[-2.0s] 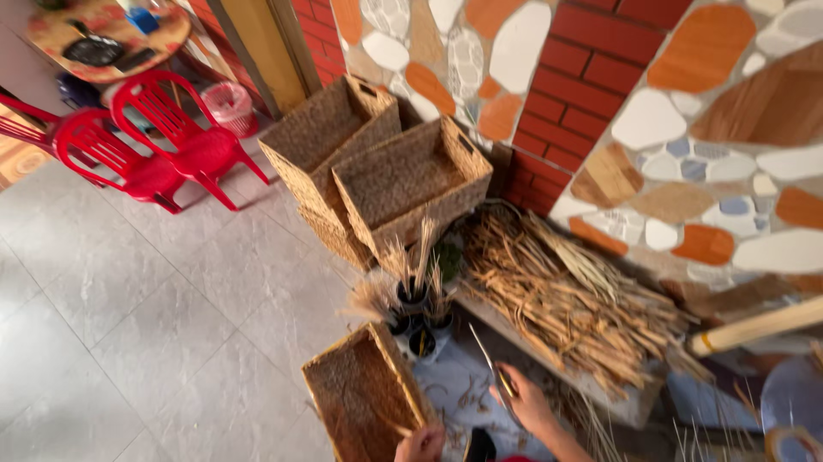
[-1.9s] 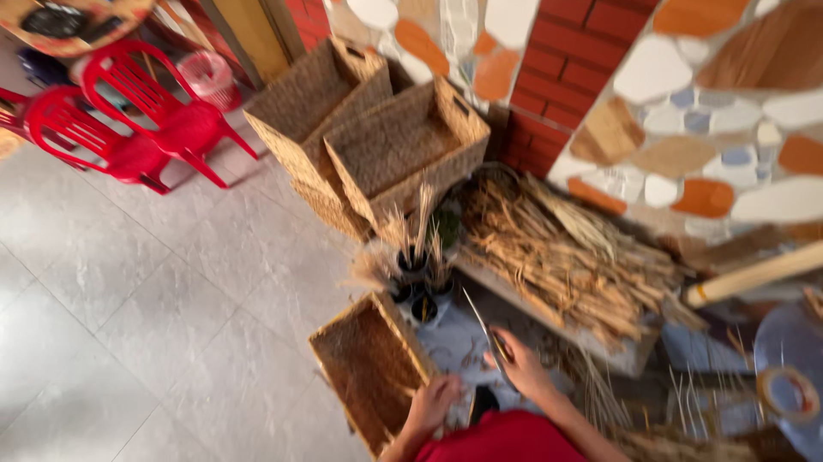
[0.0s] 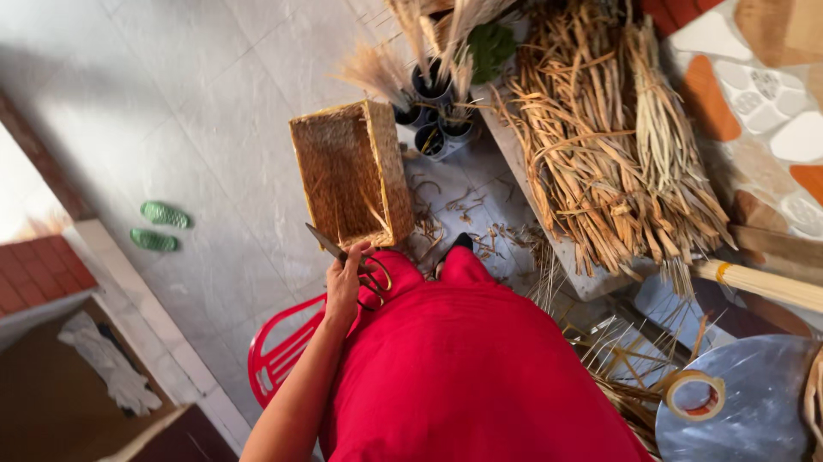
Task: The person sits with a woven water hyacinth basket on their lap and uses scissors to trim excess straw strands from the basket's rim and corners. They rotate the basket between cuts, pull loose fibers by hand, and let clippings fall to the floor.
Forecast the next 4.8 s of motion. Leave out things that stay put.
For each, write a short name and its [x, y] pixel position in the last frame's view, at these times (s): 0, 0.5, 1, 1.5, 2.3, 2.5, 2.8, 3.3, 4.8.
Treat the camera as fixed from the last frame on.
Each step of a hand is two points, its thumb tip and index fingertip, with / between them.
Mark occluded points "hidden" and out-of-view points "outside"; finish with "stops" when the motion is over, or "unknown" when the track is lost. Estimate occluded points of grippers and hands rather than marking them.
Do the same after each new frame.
woven rectangular basket with yellow rim: [350, 176] [345, 177] [337, 181] [307, 187] [322, 177] [335, 178] [352, 174] [362, 171] [360, 161]
metal scissors: [347, 259] [353, 267] [359, 259] [339, 212] [352, 201] [385, 207] [419, 193] [407, 199] [398, 172]
red plastic chair: [293, 349] [293, 349] [293, 349] [293, 349] [293, 349] [297, 352] [319, 343] [336, 335] [384, 330]
left hand: [354, 249]/[366, 246] [356, 252]/[370, 252] [362, 248]/[380, 248] [343, 196]/[361, 187] [293, 248]/[294, 246] [285, 283]/[283, 283] [298, 328]/[283, 321] [313, 334]/[320, 335] [360, 385]/[361, 368]

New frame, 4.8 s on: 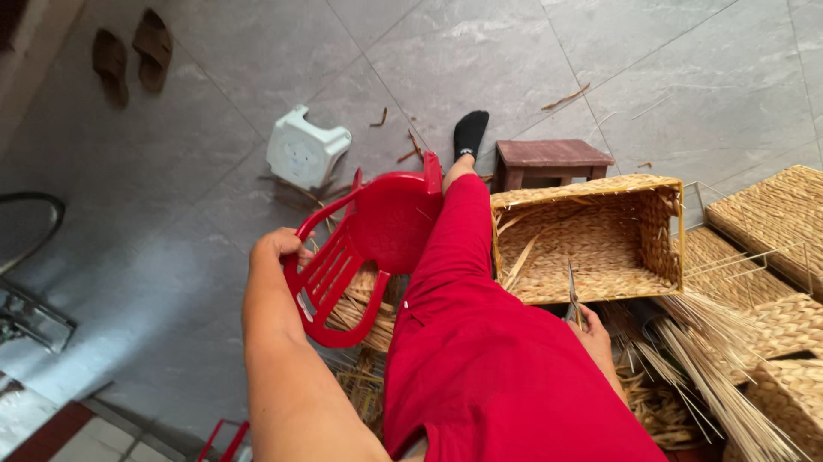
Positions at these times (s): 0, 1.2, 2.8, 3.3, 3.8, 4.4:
woven rectangular basket with yellow rim: [586, 241] [569, 249] hidden [574, 244] [579, 244] [578, 255]
metal scissors: [574, 302] [543, 310] hidden [570, 297] [560, 311] [541, 307]
red plastic chair: [370, 246] [347, 215] hidden hidden hidden hidden
left hand: [308, 254]/[318, 232] [322, 224]/[325, 202] [510, 120]/[508, 117] [537, 122]/[533, 117] [543, 159]/[549, 156] [530, 203]/[553, 194]
right hand: [565, 315]/[572, 298] [533, 311]/[545, 297] unknown

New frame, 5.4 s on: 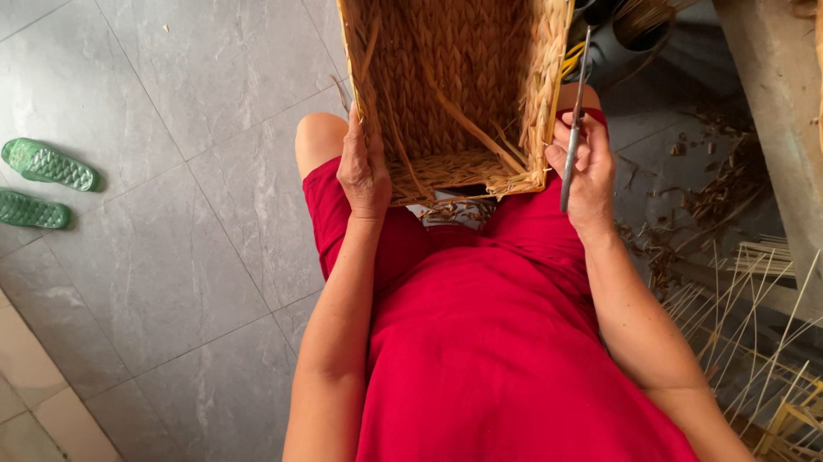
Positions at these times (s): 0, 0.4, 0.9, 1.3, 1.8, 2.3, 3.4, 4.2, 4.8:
woven rectangular basket with yellow rim: [454, 83] [448, 82] [458, 56] [436, 40] [428, 33] [432, 32] [559, 59] [533, 106] [528, 111]
metal scissors: [575, 126] [577, 138] [551, 187] [541, 178] [573, 171] [554, 115] [623, 147] [575, 250] [567, 241]
long thick straw strand: [473, 128] [473, 128] [473, 128] [473, 128] [473, 128] [473, 128] [473, 128] [473, 128] [532, 112]
left hand: [372, 135]/[353, 104] [371, 132]/[348, 100] [371, 126]/[355, 99] [364, 120]/[346, 91] [361, 137]/[345, 111] [361, 145]/[344, 117] [432, 77]/[430, 42] [510, 178]/[506, 176] [533, 202]/[525, 194]
right hand: [549, 152]/[567, 122] [559, 168]/[576, 134] [539, 212]/[559, 180] [525, 203]/[551, 171] [549, 197]/[577, 162] [525, 145]/[558, 107] [595, 165]/[628, 138] [566, 287]/[586, 246] [573, 274]/[584, 248]

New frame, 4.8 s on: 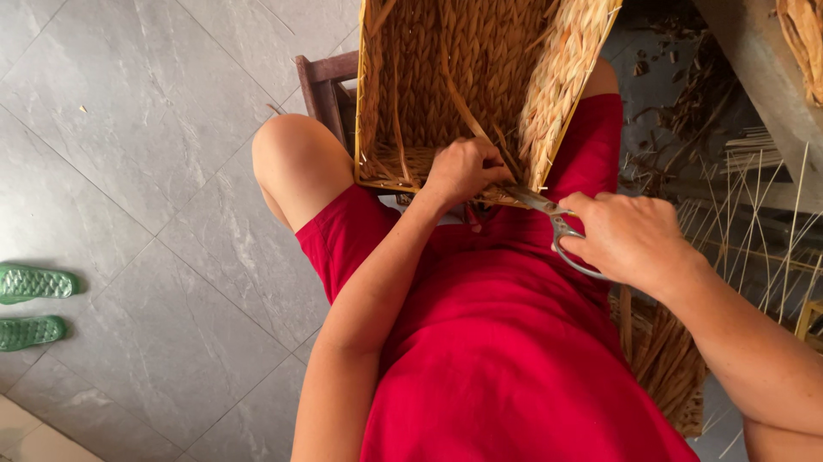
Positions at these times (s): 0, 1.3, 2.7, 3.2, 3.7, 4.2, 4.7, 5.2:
metal scissors: [550, 209] [553, 200] [539, 194] [540, 195] [546, 208] [566, 176] [529, 194] [527, 243]
long thick straw strand: [468, 118] [483, 103] [480, 101] [486, 95] [435, 74] [450, 108] [738, 121] hidden
left hand: [506, 175]/[496, 168] [503, 160]/[496, 158] [506, 167]/[501, 159] [507, 163]/[503, 156] [470, 121]/[469, 117] [461, 156]/[463, 150] [502, 233]/[505, 222] [506, 260]/[519, 247]
right hand: [565, 242]/[569, 211] [575, 237]/[590, 205] [568, 221]/[577, 210] [555, 230]/[574, 222] [552, 237]/[561, 200] [547, 206]/[566, 174] [530, 221]/[565, 187] [550, 260]/[564, 224]

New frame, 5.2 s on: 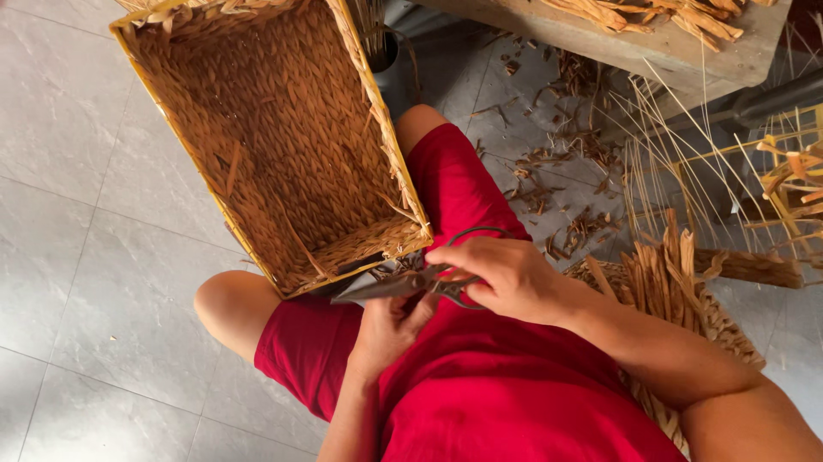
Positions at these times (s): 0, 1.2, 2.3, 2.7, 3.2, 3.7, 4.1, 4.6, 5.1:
woven rectangular basket with yellow rim: [274, 135] [274, 135] [274, 135] [274, 135] [274, 135] [333, 190] [341, 189] [343, 182] [344, 180]
metal scissors: [424, 280] [676, 234] [491, 225] [433, 222] [443, 242] [436, 244] [438, 228] [427, 244] [415, 251]
short thin straw strand: [399, 210] [399, 210] [395, 192] [374, 200] hidden hidden hidden hidden hidden
left hand: [435, 297]/[441, 280] [322, 253]/[323, 245] [420, 205]/[418, 211] [375, 188]/[378, 197] [360, 228]/[361, 225] [391, 232]/[381, 229] [390, 228]/[386, 226] [391, 224]/[384, 222] [307, 231]/[305, 235]
right hand: [460, 280]/[434, 252] [673, 276]/[656, 220] [464, 226]/[463, 221] [468, 219]/[458, 208] [465, 271]/[455, 231] [454, 268]/[448, 234] [456, 249]/[455, 224] [441, 259]/[439, 234] [440, 284]/[425, 239]

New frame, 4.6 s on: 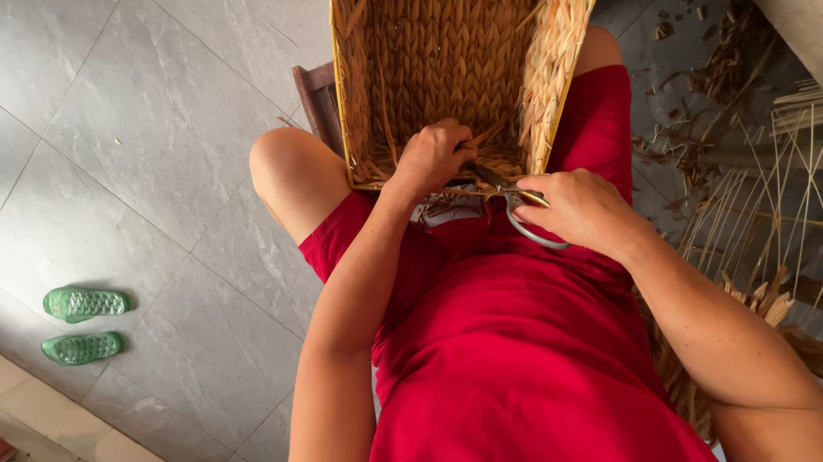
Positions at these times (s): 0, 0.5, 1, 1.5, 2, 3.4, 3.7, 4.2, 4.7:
woven rectangular basket with yellow rim: [453, 80] [456, 78] [461, 80] [459, 78] [456, 70] [459, 8] [459, 8] [459, 8] [456, 94]
metal scissors: [508, 191] [500, 195] [467, 194] [449, 194] [459, 199] outside outside [690, 281] [541, 215]
long thin straw strand: [387, 122] [384, 118] [394, 90] [388, 90] [379, 82] [478, 203] [484, 204] [738, 166] hidden
left hand: [473, 152]/[466, 145] [389, 119]/[382, 122] [402, 154]/[397, 142] [400, 155]/[397, 142] [392, 141]/[376, 144] [445, 222]/[443, 222] [444, 219]/[448, 219] [634, 271]/[651, 207] [378, 169]/[382, 161]
right hand: [518, 215]/[524, 186] [514, 242]/[514, 186] [483, 244]/[479, 188] [466, 221]/[462, 187] [471, 227]/[467, 192] outside outside [803, 282]/outside [552, 267]/[548, 209]

